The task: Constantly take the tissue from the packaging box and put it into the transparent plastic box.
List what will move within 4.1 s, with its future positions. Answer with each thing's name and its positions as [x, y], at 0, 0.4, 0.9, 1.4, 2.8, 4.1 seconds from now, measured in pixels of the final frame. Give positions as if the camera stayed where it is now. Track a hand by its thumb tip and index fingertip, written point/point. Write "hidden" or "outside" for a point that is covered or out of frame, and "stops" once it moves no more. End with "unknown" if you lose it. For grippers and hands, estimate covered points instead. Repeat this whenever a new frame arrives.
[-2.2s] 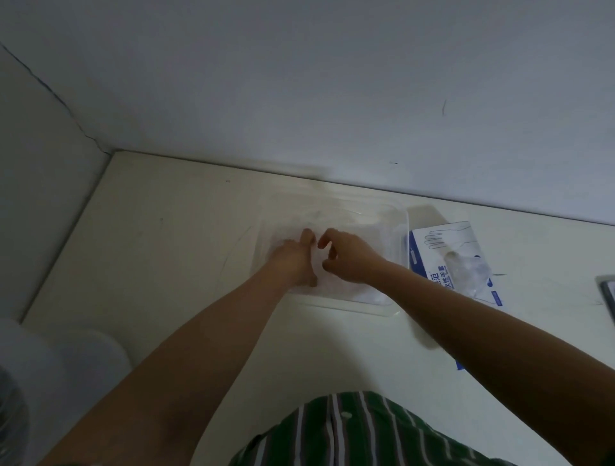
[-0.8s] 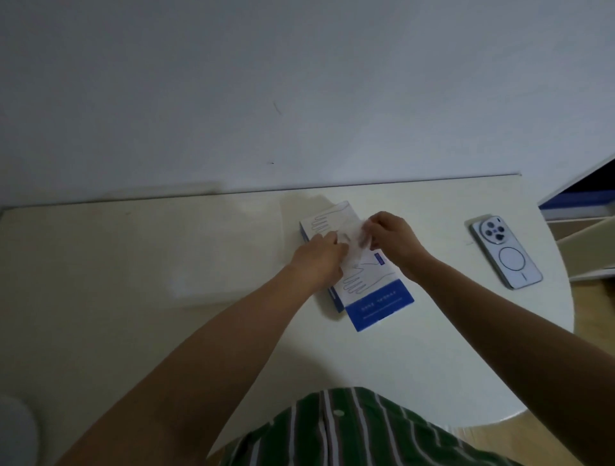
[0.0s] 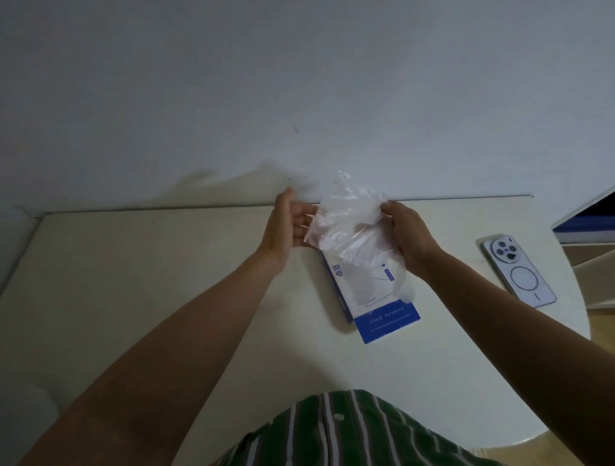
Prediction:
thin translucent plastic glove: [354, 229] [281, 253] [243, 280] [248, 272] [256, 270] hidden
left hand: [296, 189]/[325, 213] [258, 227]/[267, 230] [203, 234]/[207, 244] [206, 245]/[206, 243] [231, 239]/[232, 240] [360, 286]/[343, 250]
right hand: [384, 206]/[369, 216] [306, 215]/[297, 226] [222, 249]/[211, 255] [241, 264]/[235, 252] [253, 227]/[244, 231] [370, 253]/[379, 253]

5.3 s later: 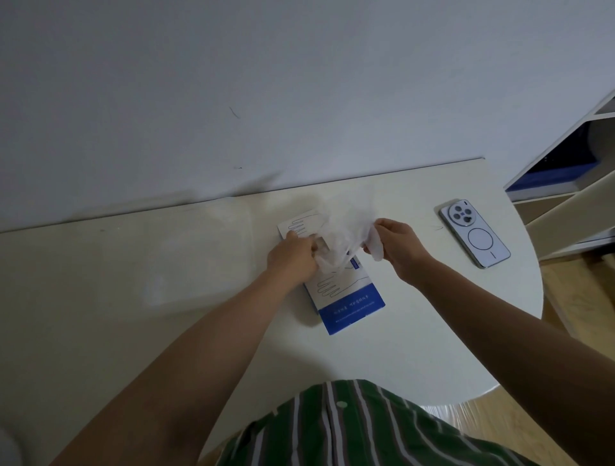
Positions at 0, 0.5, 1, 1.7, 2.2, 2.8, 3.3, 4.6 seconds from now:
white and blue packaging box: [332, 275] [332, 274] [334, 287] [338, 285] [335, 282] [329, 287] stops
thin translucent plastic glove: [346, 235] [347, 242] [369, 246] [329, 256] [332, 251] [349, 226] [257, 257] [213, 272]
left hand: [316, 251]/[315, 242] [335, 238]/[335, 231] [330, 255]/[317, 244] [302, 240]/[300, 232] [308, 249]/[306, 245] [287, 190]/[316, 217] [216, 221]/[210, 213] [192, 278]/[184, 255]
right hand: [368, 226]/[360, 233] [361, 224]/[359, 233] [378, 230]/[377, 232] [331, 248]/[320, 256] [341, 227]/[333, 236] [351, 206]/[346, 218] [262, 191]/[251, 218] [211, 294]/[200, 254]

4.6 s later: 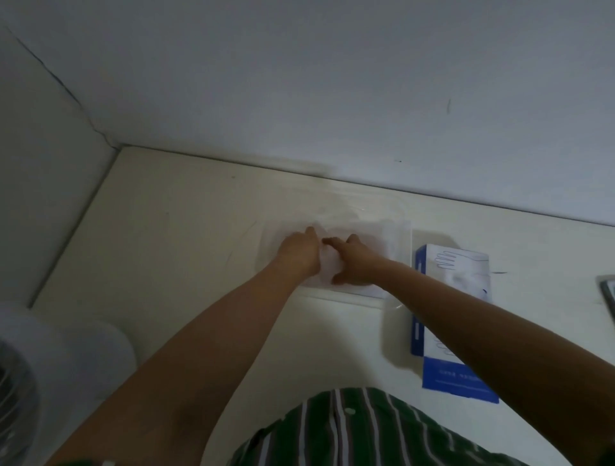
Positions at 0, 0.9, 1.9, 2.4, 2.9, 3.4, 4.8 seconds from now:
thin translucent plastic glove: hidden [467, 302] [540, 300] [457, 293] [366, 254] [350, 269] hidden
left hand: [313, 258]/[308, 231] [434, 226]/[434, 221] [520, 235]/[490, 250] [426, 269]/[423, 265] [316, 210]/[314, 215] [300, 219]/[301, 215] [419, 224]/[422, 222]
right hand: [329, 282]/[324, 236] [440, 227]/[451, 231] [565, 280]/[566, 279] [445, 246]/[438, 250] [384, 234]/[405, 218] [337, 253]/[325, 236] [455, 233]/[443, 235]

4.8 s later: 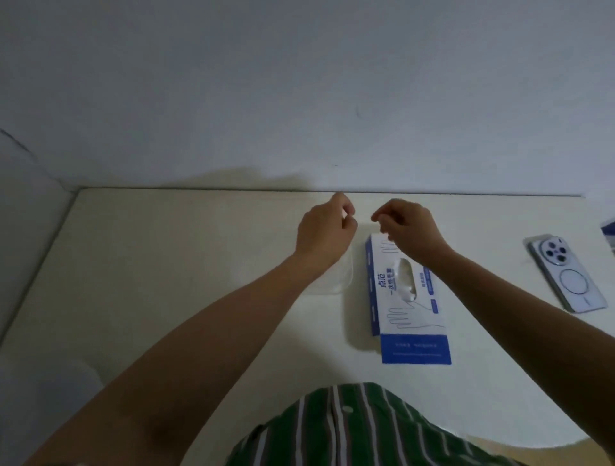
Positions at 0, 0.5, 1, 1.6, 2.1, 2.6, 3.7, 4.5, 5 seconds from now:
thin translucent plastic glove: hidden [400, 279] [424, 261] [411, 257] [332, 243] [292, 254] [284, 257] hidden hidden
left hand: [346, 213]/[349, 211] [405, 295]/[388, 263] [395, 294]/[385, 269] [374, 180]/[386, 238] [308, 223]/[320, 214] [265, 236]/[263, 236] [276, 274]/[267, 238] [402, 239]/[406, 234] [392, 292]/[385, 261]
right hand: [382, 216]/[372, 220] [401, 276]/[403, 276] [449, 238]/[444, 243] [421, 233]/[426, 228] [353, 226]/[359, 204] [292, 212]/[287, 198] [291, 285]/[285, 238] [399, 250]/[399, 257] [398, 272]/[400, 274]

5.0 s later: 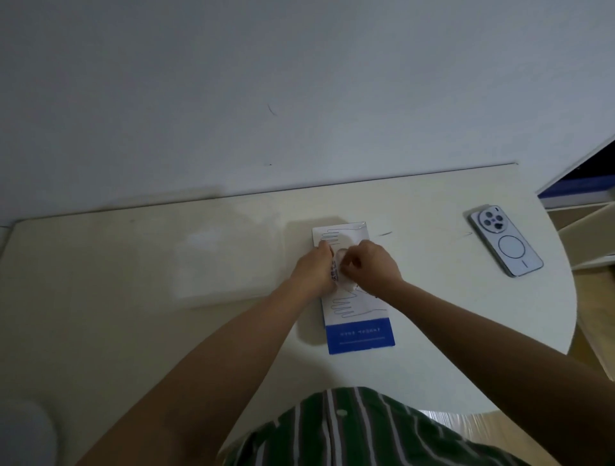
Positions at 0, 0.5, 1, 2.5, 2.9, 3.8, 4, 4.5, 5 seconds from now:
thin translucent plastic glove: [344, 269] [380, 223] [333, 230] [230, 262] [225, 260] hidden hidden hidden hidden
thin translucent plastic glove: hidden hidden hidden hidden hidden [347, 270] [346, 269] [384, 237] [340, 232]
left hand: [338, 282]/[330, 253] [333, 247]/[338, 246] [291, 220]/[299, 217] [222, 287]/[207, 250] [206, 266]/[204, 251] [339, 268]/[327, 253] [341, 275]/[327, 255] [336, 257]/[331, 254] [312, 213]/[317, 212]
right hand: [342, 261]/[345, 264] [392, 203]/[377, 209] [323, 224]/[312, 232] [243, 287]/[240, 242] [228, 270]/[236, 247] [346, 266]/[349, 269] [346, 260]/[349, 266] [393, 205]/[379, 213] [352, 202]/[332, 229]

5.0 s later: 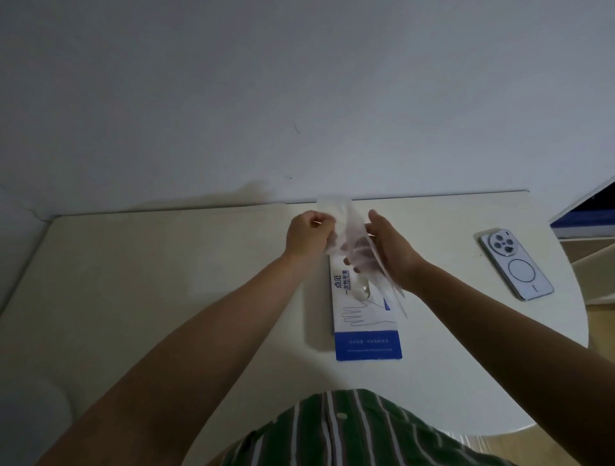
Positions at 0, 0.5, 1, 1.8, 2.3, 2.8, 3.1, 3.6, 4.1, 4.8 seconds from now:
thin translucent plastic glove: [354, 242] [288, 245] [242, 267] [245, 268] [246, 268] hidden hidden hidden hidden hidden
thin translucent plastic glove: hidden hidden hidden hidden hidden hidden [362, 289] [357, 280] [398, 234] [316, 237]
left hand: [328, 223]/[332, 222] [247, 217]/[246, 223] [201, 247]/[201, 246] [237, 286]/[227, 251] [236, 283]/[225, 251] [272, 219]/[266, 225] [354, 256]/[352, 247] [348, 292]/[344, 264] [351, 267]/[345, 262] [284, 216]/[276, 232]
right hand: [367, 215]/[346, 239] [314, 228]/[310, 218] [240, 256]/[230, 252] [256, 288]/[253, 260] [251, 290]/[256, 246] [302, 221]/[297, 227] [354, 265]/[356, 273] [356, 273]/[358, 279] [400, 226]/[390, 230] [355, 214]/[335, 229]

